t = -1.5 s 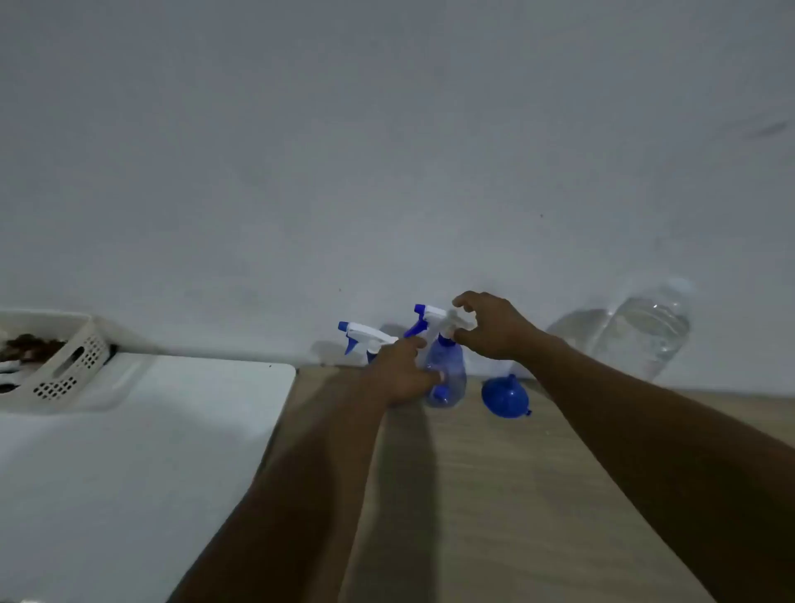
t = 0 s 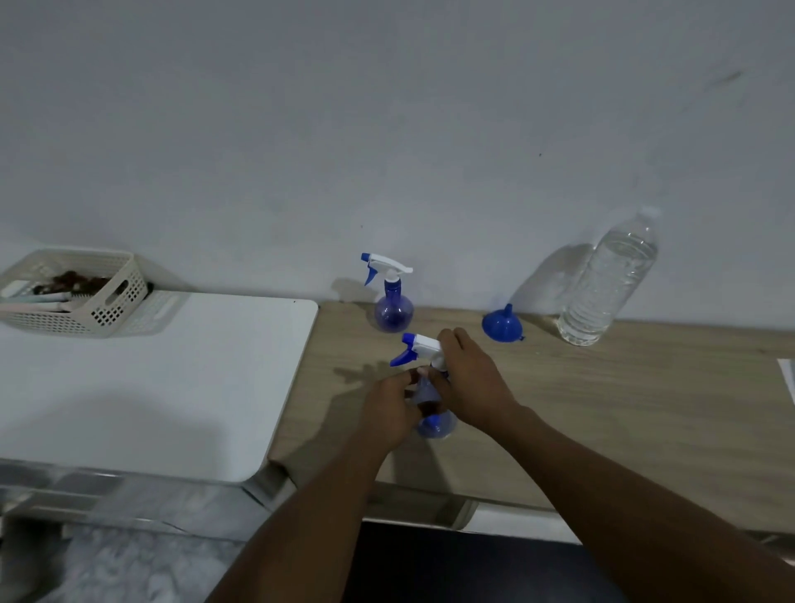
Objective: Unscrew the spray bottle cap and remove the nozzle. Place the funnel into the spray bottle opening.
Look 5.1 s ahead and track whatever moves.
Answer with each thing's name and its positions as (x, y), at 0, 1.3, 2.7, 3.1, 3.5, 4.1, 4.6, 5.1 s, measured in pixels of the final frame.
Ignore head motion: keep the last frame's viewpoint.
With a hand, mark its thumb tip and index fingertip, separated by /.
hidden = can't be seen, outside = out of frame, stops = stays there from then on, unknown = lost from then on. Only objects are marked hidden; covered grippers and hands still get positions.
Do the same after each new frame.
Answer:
tall blue spray bottle: (434, 408) (435, 407) (439, 400) (438, 401) (439, 399) (443, 383) (440, 386) (437, 396)
white and blue spray nozzle with tube: (424, 348) (427, 349) (502, 359) (493, 441) (491, 447) stops
blue funnel: (502, 324) (502, 324) (502, 324) (502, 324) (502, 324) (493, 325) (475, 333) (454, 311)
left hand: (438, 405)/(429, 384) (440, 409)/(425, 382) (453, 409)/(432, 370) (445, 409)/(430, 371) (446, 407)/(433, 370) (451, 391)/(439, 357) (452, 394)/(443, 359) (447, 401)/(427, 364)
right hand: (425, 367)/(436, 353) (423, 379)/(433, 343) (517, 361)/(508, 350) (504, 458)/(503, 427) (489, 447)/(503, 420) (491, 329)/(496, 306) (473, 343)/(478, 313) (451, 307)/(452, 277)

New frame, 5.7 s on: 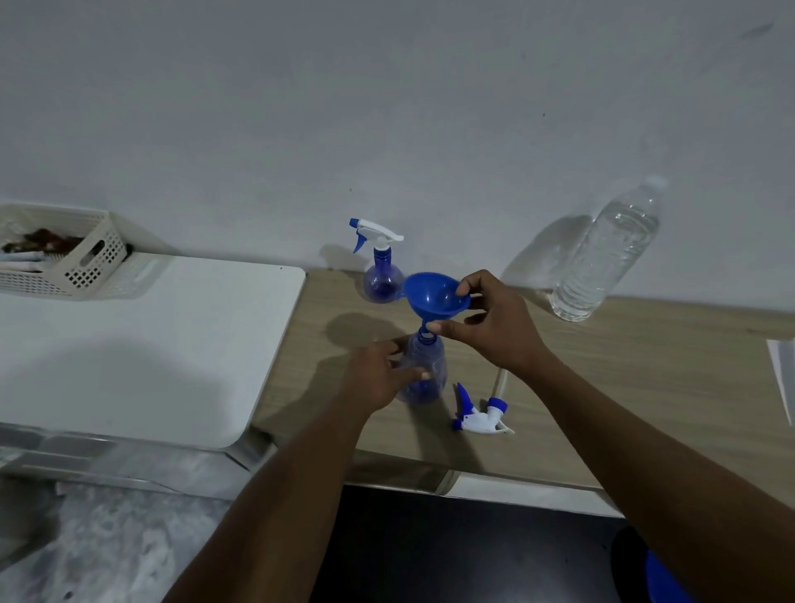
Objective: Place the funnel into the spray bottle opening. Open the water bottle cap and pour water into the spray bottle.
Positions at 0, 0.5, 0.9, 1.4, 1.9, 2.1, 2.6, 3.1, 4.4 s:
blue funnel: (435, 298) (430, 318) stops
clear plastic water bottle: (606, 255) (606, 255) (606, 255) (606, 255) (626, 251) (634, 262) (627, 343) (597, 342) (601, 344)
white bottle cap: (656, 184) (656, 184) (656, 184) (656, 184) (647, 190) (667, 207) (685, 266) (675, 273) (627, 419)
left hand: (431, 374)/(411, 339) (431, 375)/(419, 348) (430, 376)/(398, 336) (546, 398)/(517, 399) (673, 278)/(619, 246) (678, 286)/(626, 263) (671, 349)/(602, 300) (657, 355)/(597, 307) (659, 365)/(604, 305)
right hand: (431, 328)/(456, 296) (432, 358)/(448, 303) (458, 341)/(482, 293) (628, 232)/(643, 221) (630, 198)/(637, 192) (647, 215)/(656, 209) (658, 270)/(655, 262) (654, 288)/(636, 259) (621, 424)/(625, 416)

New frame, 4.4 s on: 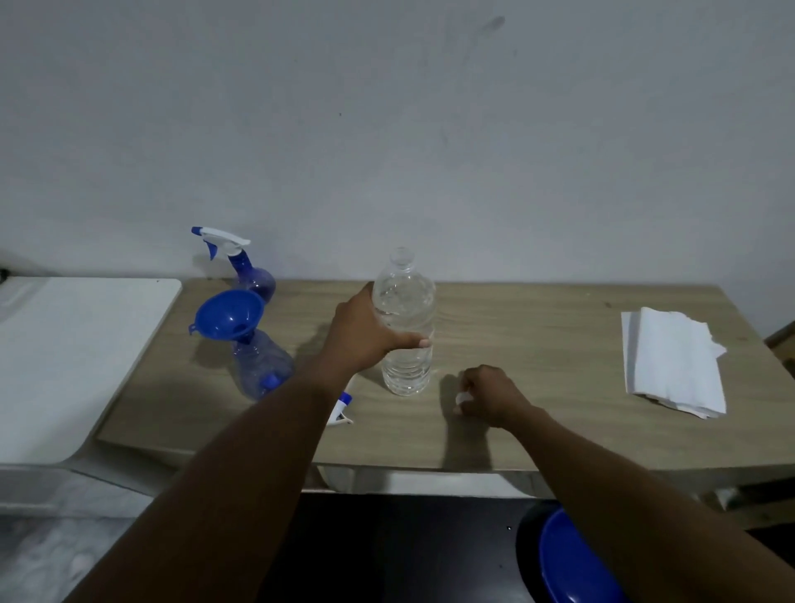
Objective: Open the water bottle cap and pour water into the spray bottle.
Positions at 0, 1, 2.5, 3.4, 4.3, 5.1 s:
clear plastic water bottle: (405, 328) (394, 324) (319, 328) (332, 323) (321, 315) (318, 313)
white bottle cap: (463, 399) hidden (392, 404) stops
left hand: (434, 343)/(403, 291) (351, 283)/(350, 306) (271, 368)/(265, 348) (268, 368)/(260, 344) (270, 369)/(264, 341) (272, 369)/(268, 340)
right hand: (459, 404)/(466, 396) (365, 329)/(398, 296) (317, 351)/(316, 288) (331, 346)/(332, 274) (328, 335)/(324, 268) (332, 333)/(325, 265)

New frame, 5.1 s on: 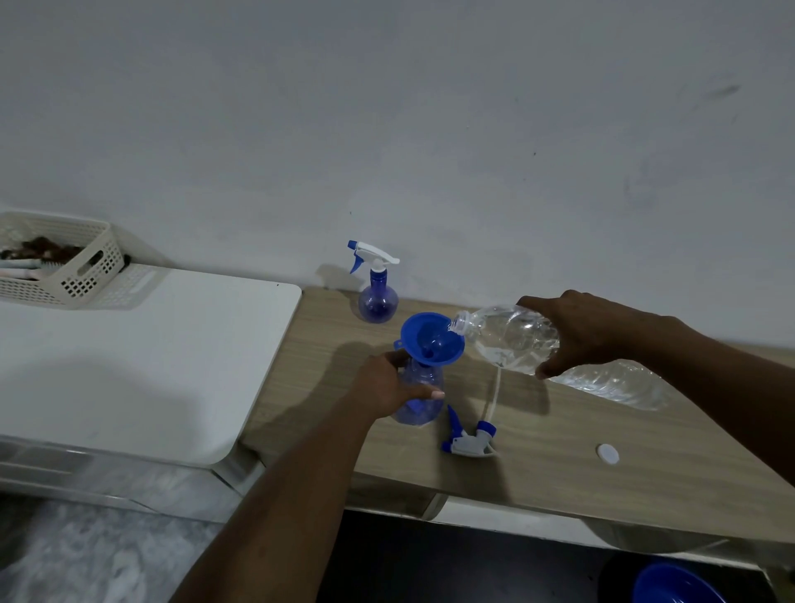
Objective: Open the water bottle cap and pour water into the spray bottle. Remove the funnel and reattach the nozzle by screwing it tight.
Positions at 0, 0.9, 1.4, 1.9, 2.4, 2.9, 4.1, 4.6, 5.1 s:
tall blue spray bottle: (419, 393) (424, 393) (426, 394) (427, 395) (425, 393) (424, 388) (407, 381) stops
white and blue spray nozzle with tube: (471, 443) (471, 443) (471, 443) (471, 443) (471, 443) (471, 443) (468, 441) (466, 432) (491, 307)
blue funnel: (431, 339) (431, 339) (431, 339) (431, 339) (431, 339) (435, 324) (446, 382) stops
clear plastic water bottle: (556, 354) (570, 349) (584, 355) (575, 353) stops
left hand: (442, 395)/(426, 364) (444, 396)/(429, 368) (445, 395)/(430, 369) (447, 396)/(432, 367) (417, 363)/(420, 364) (445, 394)/(427, 360) (426, 385)/(414, 356) stops
right hand: (532, 371)/(514, 299) (534, 354)/(587, 320) (537, 364)/(599, 331) (549, 385)/(612, 357) (415, 347)/(431, 279) (430, 353)/(424, 305) (455, 440)/(466, 413) (456, 442)/(461, 421) (482, 290)/(481, 299)

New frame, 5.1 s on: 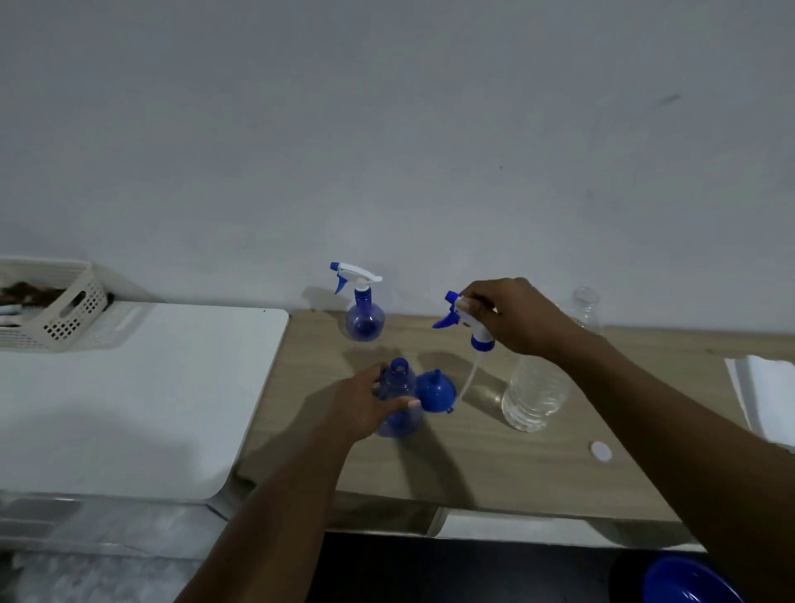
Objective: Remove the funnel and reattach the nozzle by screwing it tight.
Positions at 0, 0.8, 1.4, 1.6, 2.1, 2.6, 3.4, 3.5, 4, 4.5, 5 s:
tall blue spray bottle: (399, 400) (398, 401) (396, 402) (396, 404) (398, 405) (402, 407) (405, 408) (405, 409) (409, 413) (473, 486) (585, 592)
white and blue spray nozzle with tube: (471, 317) (414, 255) (377, 342) (376, 350) (387, 343) (389, 346) (395, 347) (396, 349) (400, 349) (471, 382) (512, 477)
left hand: (416, 404)/(400, 374) (420, 404)/(407, 372) (418, 406)/(405, 379) (413, 404)/(399, 375) (413, 403)/(402, 376) (408, 409)/(399, 388) (422, 410)/(408, 388) (427, 408)/(408, 392) (425, 411)/(412, 384) (489, 476)/(473, 442) (393, 487)/(363, 490)
right hand: (459, 301)/(460, 310) (408, 230)/(407, 242) (382, 342)/(379, 346) (381, 360)/(377, 354) (391, 372)/(387, 332) (383, 374)/(398, 343) (394, 378)/(401, 350) (385, 379)/(404, 349) (397, 383)/(407, 354) (445, 386)/(439, 378) (493, 499)/(487, 489)

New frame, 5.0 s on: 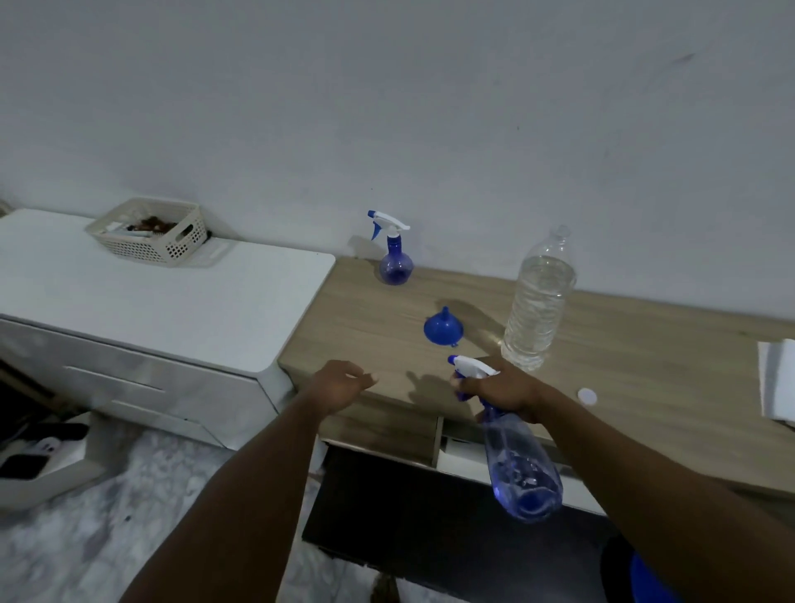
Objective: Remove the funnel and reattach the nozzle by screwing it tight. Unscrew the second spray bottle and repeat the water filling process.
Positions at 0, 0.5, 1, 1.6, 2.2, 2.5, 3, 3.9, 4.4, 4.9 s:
tall blue spray bottle: (519, 466) (501, 443) (465, 422) (423, 357) (434, 253) (444, 265) stops
white and blue spray nozzle with tube: (473, 370) (444, 348) (420, 331) (402, 284) (435, 200) (445, 218) stops
small round purple spray bottle: (395, 257) (395, 257) (395, 257) (395, 257) (395, 257) (395, 257) (395, 257) (395, 257) (392, 257) (389, 275)
left hand: (384, 372)/(365, 378) (365, 350)/(353, 361) (351, 327)/(341, 337) (358, 316)/(352, 323) (379, 284)/(373, 288) (386, 285)/(382, 286) (404, 292)/(398, 291) (409, 296)/(411, 294) (381, 259)/(377, 252) (386, 282)/(382, 286)
right hand: (458, 389)/(458, 385) (430, 361)/(435, 372) (415, 342)/(421, 356) (401, 295)/(408, 299) (442, 212)/(442, 205) (452, 228)/(453, 222) (447, 228)/(458, 208) (450, 290)/(450, 281) (392, 225)/(397, 206) (379, 234)/(384, 234)

